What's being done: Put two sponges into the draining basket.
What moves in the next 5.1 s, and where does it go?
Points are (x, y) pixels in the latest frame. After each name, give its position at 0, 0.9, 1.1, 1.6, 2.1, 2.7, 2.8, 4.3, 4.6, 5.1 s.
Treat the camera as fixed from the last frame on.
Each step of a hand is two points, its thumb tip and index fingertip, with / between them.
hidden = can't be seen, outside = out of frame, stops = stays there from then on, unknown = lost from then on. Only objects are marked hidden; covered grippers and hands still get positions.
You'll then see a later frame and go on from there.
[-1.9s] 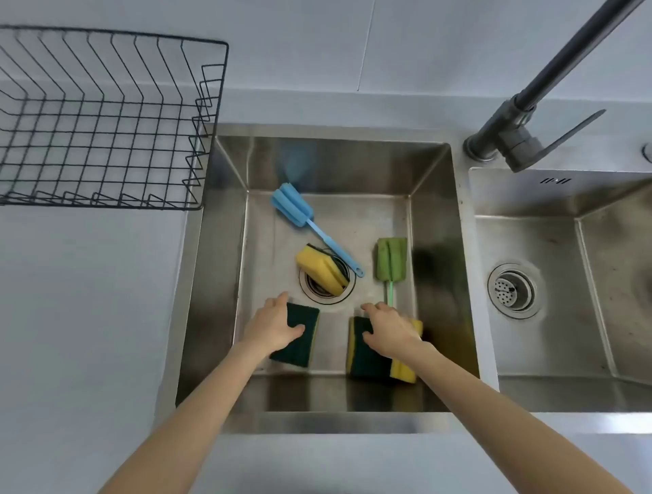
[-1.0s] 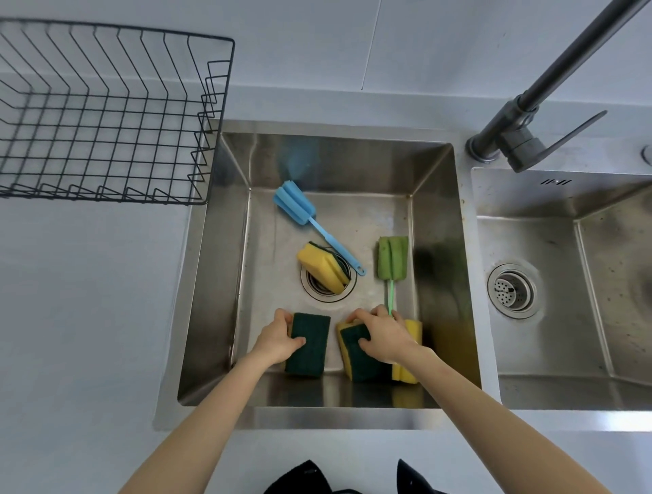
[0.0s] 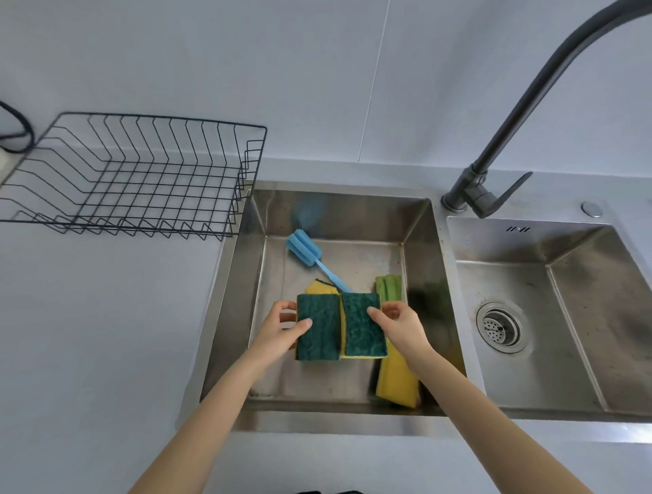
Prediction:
green and yellow sponge: (318, 327) (254, 294) (218, 284) (154, 248) (137, 190) (145, 178) (147, 179) (191, 172) (198, 174) (192, 168)
green and yellow sponge: (363, 326) (326, 290) (308, 278) (260, 225) (226, 162) (218, 167) (220, 167) (227, 174) (228, 175) (222, 169)
left hand: (309, 316)/(300, 305) (234, 298)/(229, 268) (188, 289)/(186, 260) (110, 245)/(112, 224) (95, 180)/(96, 165) (111, 166)/(109, 154) (112, 167)/(111, 155) (184, 160)/(175, 146) (201, 186)/(184, 152) (195, 177)/(182, 146)
right hand: (368, 306)/(377, 304) (338, 289)/(337, 281) (318, 277)/(317, 271) (263, 220)/(269, 214) (227, 152)/(238, 151) (225, 151)/(222, 152) (230, 152)/(222, 149) (218, 183)/(210, 149) (218, 183)/(211, 149) (211, 179)/(211, 142)

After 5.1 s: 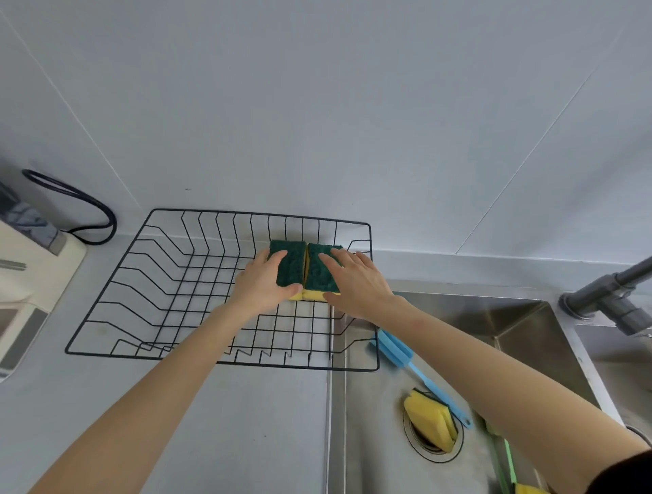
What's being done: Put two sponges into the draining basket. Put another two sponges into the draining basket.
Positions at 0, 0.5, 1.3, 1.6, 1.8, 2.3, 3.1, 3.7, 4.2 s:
green and yellow sponge: (431, 420) (431, 420) (431, 420) (431, 420) (431, 420) (429, 420) (423, 449) (424, 469) (439, 436)
dark green and yellow sponge: (532, 489) (532, 489) (532, 489) (532, 489) (532, 489) outside outside outside (513, 464)
left hand: (302, 285)/(283, 246) (349, 303)/(335, 252) (504, 432)/(483, 370) (496, 443)/(475, 387) (486, 446)/(465, 392) (462, 441)/(449, 396) (439, 463)/(425, 434) (436, 472)/(415, 450) (452, 447)/(433, 428)
right hand: (323, 289)/(319, 245) (381, 307)/(380, 256) (531, 444)/(519, 391) (533, 469)/(519, 424) (527, 481)/(513, 440) (524, 491)/(516, 469) outside outside/(528, 490) (538, 457)/(535, 442)

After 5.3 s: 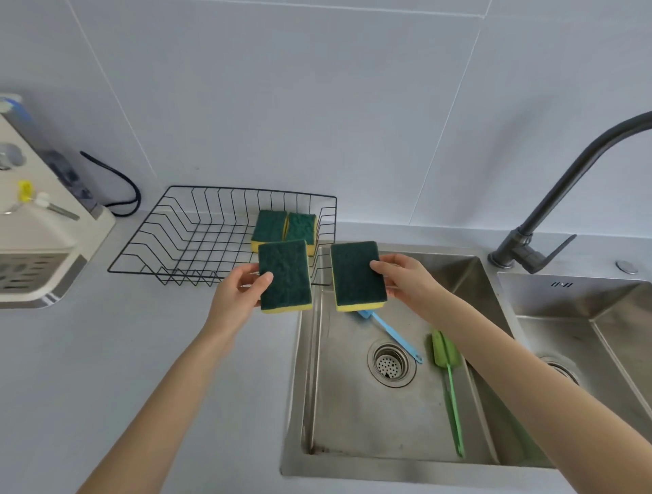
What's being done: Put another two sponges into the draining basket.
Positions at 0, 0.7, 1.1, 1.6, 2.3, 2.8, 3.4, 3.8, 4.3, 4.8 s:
green and yellow sponge: (284, 276) (202, 247) (186, 236) (190, 239) (195, 227) (204, 227) (211, 232) (213, 234) (211, 231) (203, 228)
dark green and yellow sponge: (358, 275) (251, 221) (228, 221) (233, 226) (235, 226) stops
left hand: (266, 270)/(263, 261) (176, 241)/(173, 235) (161, 229)/(157, 224) (166, 229)/(162, 226) (171, 212)/(168, 210) (184, 213)/(181, 212) (192, 216)/(190, 215) (211, 224)/(198, 213) (213, 228)/(198, 214) (250, 215)/(237, 192)
right hand: (368, 263)/(366, 263) (267, 212)/(268, 214) (234, 212)/(246, 215) (247, 217)/(257, 212) (237, 242)/(229, 215) (237, 242)/(229, 215) (238, 242)/(230, 216) (238, 242)/(230, 215) (238, 243)/(235, 211) (284, 236)/(286, 201)

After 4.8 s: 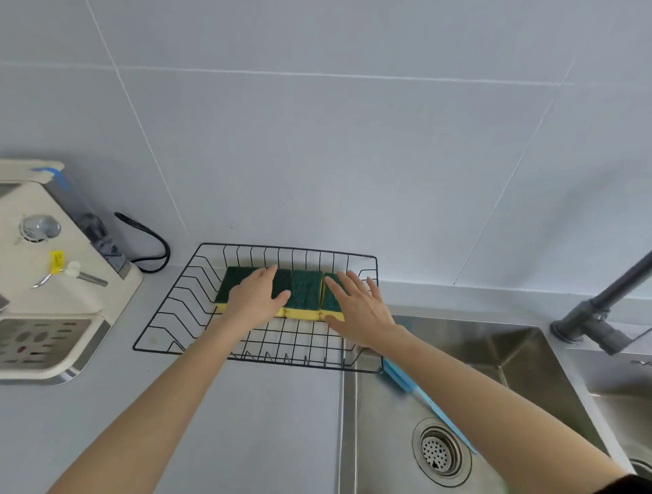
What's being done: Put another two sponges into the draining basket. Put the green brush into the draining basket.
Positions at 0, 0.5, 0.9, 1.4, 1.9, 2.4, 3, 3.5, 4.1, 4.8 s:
green sponge brush: (479, 376) (479, 376) (479, 376) (479, 376) (479, 376) (570, 463) (564, 464) (544, 458) (512, 423) (423, 362)
left hand: (291, 289)/(276, 260) (378, 328)/(362, 285) (456, 375)/(435, 326) (513, 444)/(486, 402) outside/(496, 480) outside outside outside (454, 403)/(450, 388) (391, 362)/(389, 321)
right hand: (328, 312)/(328, 271) (421, 350)/(422, 302) (503, 401)/(497, 348) (538, 446)/(524, 400) (526, 487)/(527, 479) outside/(518, 492) (513, 490)/(508, 485) (501, 472)/(492, 451) (509, 436)/(481, 405) (459, 370)/(439, 356)

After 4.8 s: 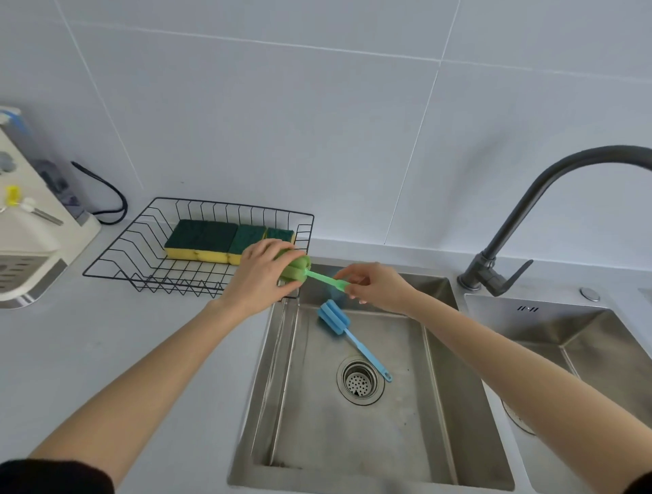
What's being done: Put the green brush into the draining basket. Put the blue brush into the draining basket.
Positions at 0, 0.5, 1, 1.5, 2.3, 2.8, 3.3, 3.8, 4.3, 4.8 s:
green sponge brush: (315, 275) (287, 249) (296, 253) stops
blue sponge brush: (350, 336) (350, 336) (350, 336) (350, 336) (350, 336) (350, 336) (348, 331) (356, 329) (379, 312) (386, 287)
left hand: (296, 281)/(298, 250) (268, 258)/(262, 235) (283, 262)/(273, 247) (284, 262)/(272, 240) (353, 279)/(358, 263) (357, 319)/(360, 301) (341, 331)/(352, 316) (342, 323)/(346, 314) (362, 329)/(354, 314) (363, 313)/(365, 284)
right hand: (345, 284)/(334, 276) (347, 241)/(340, 238) (348, 239)/(342, 237) (349, 239)/(348, 228) (389, 297)/(392, 281) (387, 340)/(385, 331) (376, 362)/(376, 356) (391, 342)/(385, 340) (414, 298)/(413, 290) (437, 249)/(432, 246)

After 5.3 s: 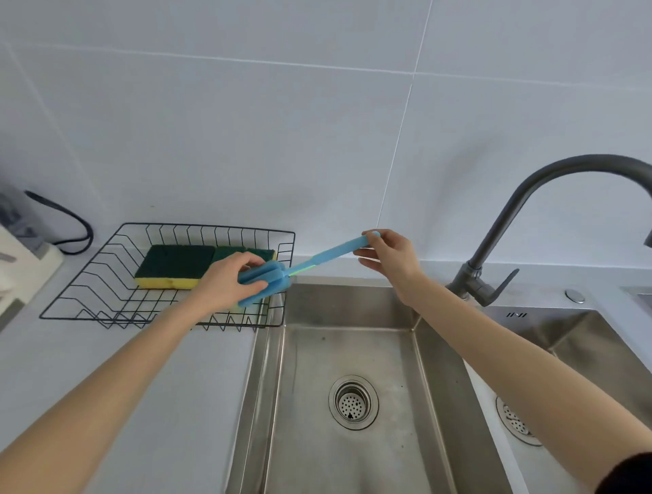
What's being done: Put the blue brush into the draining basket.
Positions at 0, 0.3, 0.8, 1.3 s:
blue sponge brush: (300, 267) (269, 279) (275, 297) (275, 299)
left hand: (268, 281)/(265, 261) (238, 292)/(238, 274) (243, 310)/(241, 299) (250, 313)/(244, 298)
right hand: (372, 233)/(361, 233) (332, 251)/(325, 251) (322, 280)/(324, 277) (323, 288)/(327, 278)

